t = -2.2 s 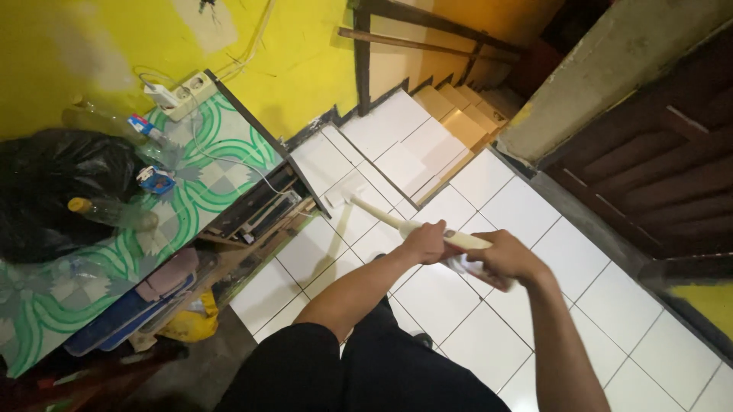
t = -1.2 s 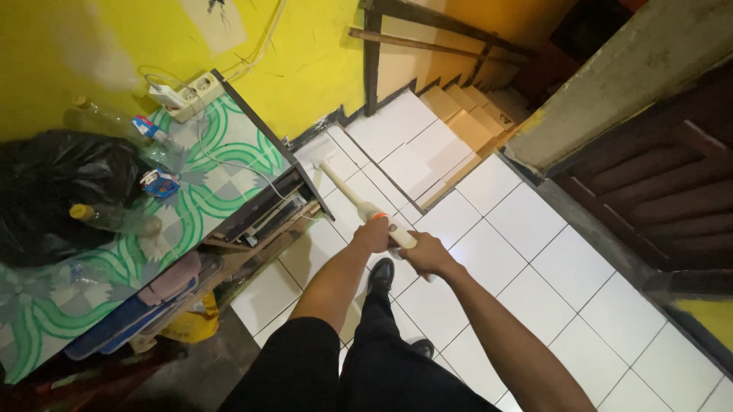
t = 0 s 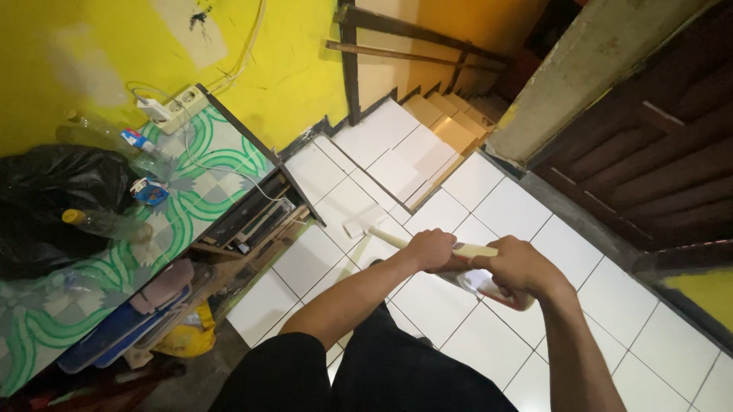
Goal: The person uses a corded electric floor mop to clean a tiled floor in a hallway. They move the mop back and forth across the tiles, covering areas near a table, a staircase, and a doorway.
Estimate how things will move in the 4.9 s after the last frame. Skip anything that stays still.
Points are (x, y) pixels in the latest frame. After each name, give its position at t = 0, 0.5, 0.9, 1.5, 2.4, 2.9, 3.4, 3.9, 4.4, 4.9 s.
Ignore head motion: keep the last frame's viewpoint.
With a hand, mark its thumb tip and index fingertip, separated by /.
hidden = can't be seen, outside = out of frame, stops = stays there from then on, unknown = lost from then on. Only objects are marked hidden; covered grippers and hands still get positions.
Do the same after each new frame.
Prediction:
white electric stick mop: (418, 248) (403, 232) (380, 209) (370, 204) (415, 256) (415, 254) (387, 228) (369, 207) (398, 225) (445, 266)
left hand: (454, 252)/(450, 250) (437, 242)/(431, 235) (414, 239)/(402, 225) (395, 231)/(389, 218) (455, 253)/(443, 250) (460, 255)/(448, 252) (425, 257)/(412, 239) (388, 242)/(378, 219) (431, 252)/(419, 240) (489, 286)/(461, 275)
right hand: (474, 262)/(483, 268) (453, 248)/(460, 255) (417, 233)/(422, 238) (397, 231)/(404, 233) (468, 264)/(476, 270) (473, 265)/(484, 274) (430, 255)/(432, 255) (392, 242)/(395, 242) (436, 250)/(439, 254) (495, 286)/(508, 299)

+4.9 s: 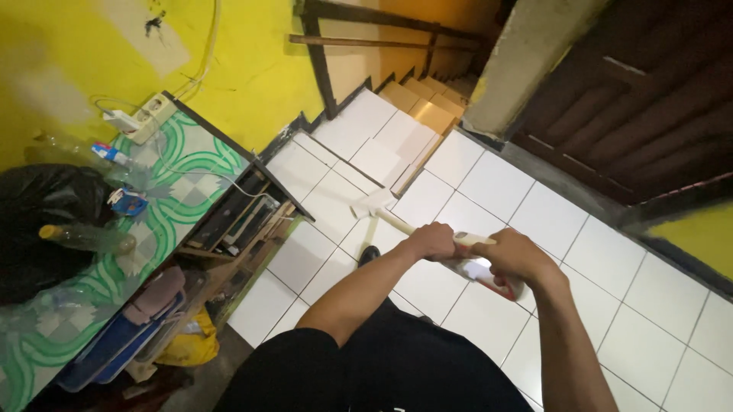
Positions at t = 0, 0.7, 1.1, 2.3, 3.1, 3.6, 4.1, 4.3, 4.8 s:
white electric stick mop: (426, 239) (477, 260) (487, 244) (497, 192) (497, 296) (500, 302) (521, 245) (532, 223) (534, 195)
left hand: (471, 254)/(445, 247) (512, 290)/(506, 274) (500, 277)/(505, 256) (486, 227)/(490, 221) (507, 327)/(502, 310) (509, 338)/(507, 317) (511, 289)/(512, 270) (523, 267)/(519, 254) (513, 235)/(519, 225)
right hand: (472, 251)/(486, 263) (526, 267)/(525, 293) (511, 257)/(508, 277) (495, 216)/(499, 212) (527, 314)/(515, 329) (532, 337)/(528, 331) (530, 286)/(529, 275) (540, 259)/(540, 253) (537, 223)/(535, 217)

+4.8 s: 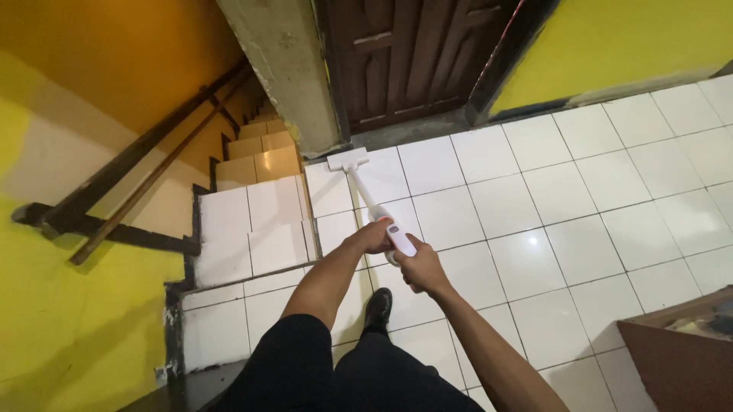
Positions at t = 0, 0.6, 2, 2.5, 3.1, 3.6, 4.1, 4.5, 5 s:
white electric stick mop: (379, 215) (407, 266) (401, 292) (372, 245) (385, 258) (426, 313) (439, 337) (424, 310) (398, 259)
left hand: (398, 247)/(395, 232) (440, 292)/(425, 277) (440, 320)/(421, 302) (394, 268)/(389, 247) (409, 284)/(406, 272) (459, 336)/(437, 313) (474, 360)/(447, 336) (448, 337)/(431, 317) (412, 275)/(410, 281)
right hand: (398, 254)/(394, 244) (443, 310)/(440, 289) (446, 342)/(437, 318) (394, 290)/(394, 267) (414, 306)/(416, 280) (467, 354)/(462, 337) (482, 372)/(481, 360) (456, 354)/(456, 340) (419, 308)/(418, 295)

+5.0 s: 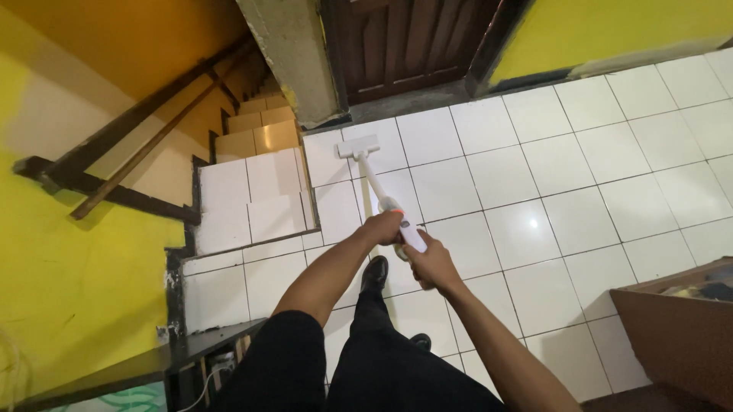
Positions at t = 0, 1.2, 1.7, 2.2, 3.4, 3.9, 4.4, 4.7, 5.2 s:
white electric stick mop: (389, 207) (418, 249) (450, 290) (453, 281) (410, 191) (412, 179) (453, 232) (488, 287) (514, 311)
left hand: (403, 227)/(401, 233) (445, 264)/(431, 247) (490, 298)/(460, 276) (482, 286)/(459, 268) (433, 215)/(423, 194) (429, 215)/(422, 186) (479, 258)/(463, 236) (521, 302)/(497, 278) (544, 330)/(521, 302)
right hand: (407, 247)/(407, 237) (441, 264)/(446, 281) (485, 277)/(493, 290) (487, 270)/(488, 270) (432, 218)/(437, 211) (432, 206)/(437, 197) (485, 250)/(491, 243) (538, 293)/(536, 307) (574, 326)/(566, 331)

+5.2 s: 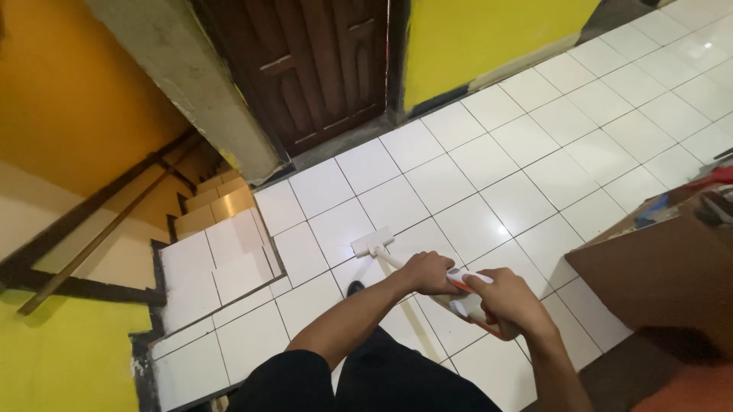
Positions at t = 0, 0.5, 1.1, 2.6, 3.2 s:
white electric stick mop: (431, 285) (389, 241) (359, 192) (416, 255) (387, 188)
left hand: (462, 295)/(444, 280) (419, 271)/(404, 258) (381, 219)/(368, 197) (445, 276)/(430, 261) (414, 217)/(401, 192)
right hand: (467, 277)/(470, 286) (415, 261)/(419, 269) (373, 205)/(381, 209) (444, 266)/(448, 266) (408, 201)/(417, 200)

